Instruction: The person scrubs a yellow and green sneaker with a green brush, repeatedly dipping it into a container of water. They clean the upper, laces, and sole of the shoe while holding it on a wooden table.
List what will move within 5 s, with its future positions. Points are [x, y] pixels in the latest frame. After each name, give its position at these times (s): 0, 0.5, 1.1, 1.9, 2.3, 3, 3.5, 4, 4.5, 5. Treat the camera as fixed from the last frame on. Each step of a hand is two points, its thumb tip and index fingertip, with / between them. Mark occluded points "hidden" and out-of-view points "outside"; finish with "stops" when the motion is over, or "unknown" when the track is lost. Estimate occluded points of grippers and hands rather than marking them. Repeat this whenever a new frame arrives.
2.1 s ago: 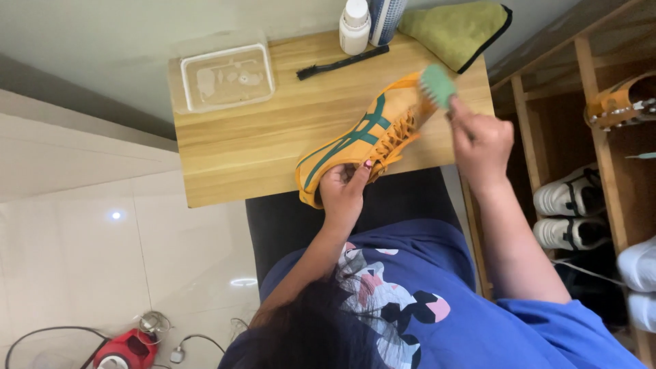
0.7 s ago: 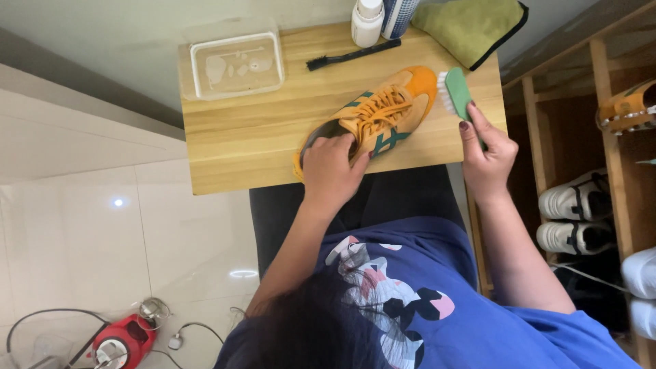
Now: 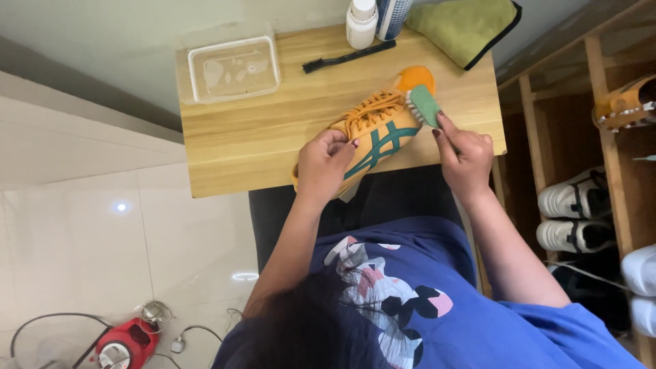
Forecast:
yellow and green sneaker: [369, 131] [367, 131] [363, 130] [362, 130] [363, 130] [357, 128] [358, 125] stops
green scrub brush: [428, 111] [408, 131] [430, 106] [426, 111] [422, 106] [404, 126] [420, 105] [410, 117] [395, 135] [417, 104]
left hand: [358, 146]/[355, 144] [353, 146]/[354, 141] [350, 143]/[349, 139] [346, 141]/[344, 137] [345, 141]/[343, 137] [337, 134]/[334, 132] [333, 133]/[329, 133] [329, 129]/[325, 129] [327, 129]/[326, 128] [327, 126]/[321, 123]
right hand: [436, 132]/[435, 120] [420, 147]/[421, 148] [439, 127]/[442, 115] [439, 137]/[438, 116] [434, 127]/[433, 108] [421, 153]/[418, 151] [428, 129]/[426, 114] [422, 136]/[423, 137] [408, 150]/[418, 159] [424, 127]/[425, 111]

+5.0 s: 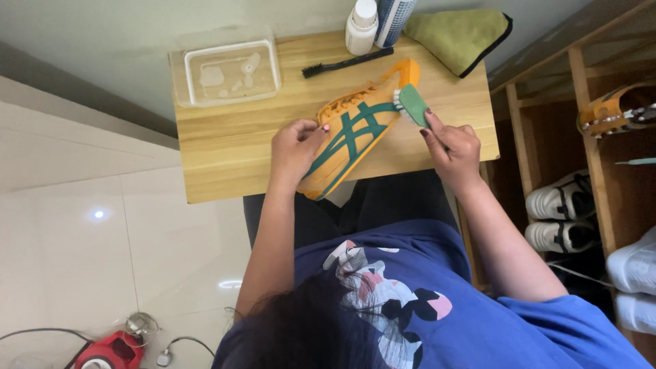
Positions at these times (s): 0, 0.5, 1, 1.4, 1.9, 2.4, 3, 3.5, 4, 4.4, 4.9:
yellow and green sneaker: [355, 128] [348, 128] [337, 127] [332, 128] [334, 134] [329, 135] [324, 129] [326, 136] [322, 145] stops
green scrub brush: [417, 110] [409, 102] [415, 100] [379, 113] [392, 91] [350, 70] [367, 82] [324, 64] [258, 56] [261, 88] [253, 59]
left hand: [329, 130]/[322, 128] [330, 206]/[286, 154] [328, 194]/[295, 167] [319, 188]/[274, 150] [316, 195]/[299, 160] [310, 187]/[301, 165] stops
right hand: [423, 133]/[425, 116] [417, 125]/[419, 107] [424, 122]/[425, 104] [390, 134]/[389, 117] [403, 115]/[405, 93] [362, 95]/[359, 69] [381, 102]/[378, 79] [347, 85]/[336, 62] [268, 59]/[275, 61] [271, 85]/[286, 91] [269, 59]/[272, 62]

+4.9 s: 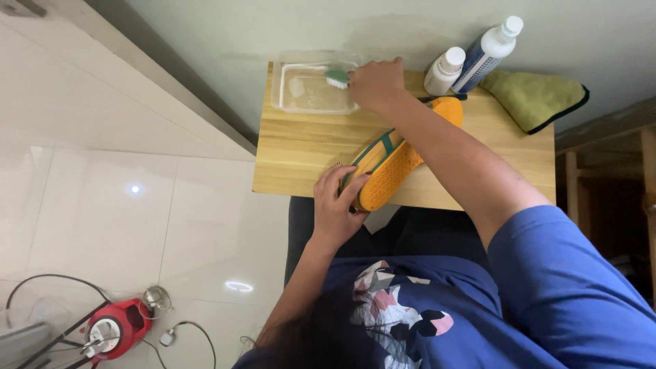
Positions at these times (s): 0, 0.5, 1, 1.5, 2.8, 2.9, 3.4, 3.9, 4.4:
yellow and green sneaker: [394, 159] [395, 158] [396, 159] [396, 157] [401, 152] [403, 156] [418, 166] stops
green scrub brush: [342, 79] [352, 90] [356, 88] [358, 84] [395, 111] [419, 144] [441, 162] [455, 156] [448, 155]
left hand: [367, 198]/[366, 177] [369, 199]/[365, 176] [370, 199]/[366, 177] [370, 198]/[369, 174] [386, 205]/[364, 169] [383, 209]/[361, 167] [394, 213]/[383, 177] stops
right hand: [358, 82]/[357, 85] [365, 91]/[359, 84] [373, 89]/[365, 86] [373, 83]/[377, 94] [414, 122]/[404, 105] [437, 164]/[428, 143] [456, 184]/[454, 179] [463, 178]/[462, 169] [459, 177]/[457, 169]

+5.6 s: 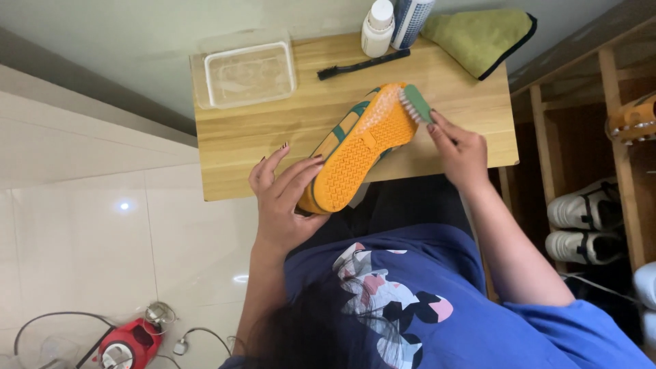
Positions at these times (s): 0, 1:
right hand: [432, 126]/[430, 113] [441, 134]/[442, 120]

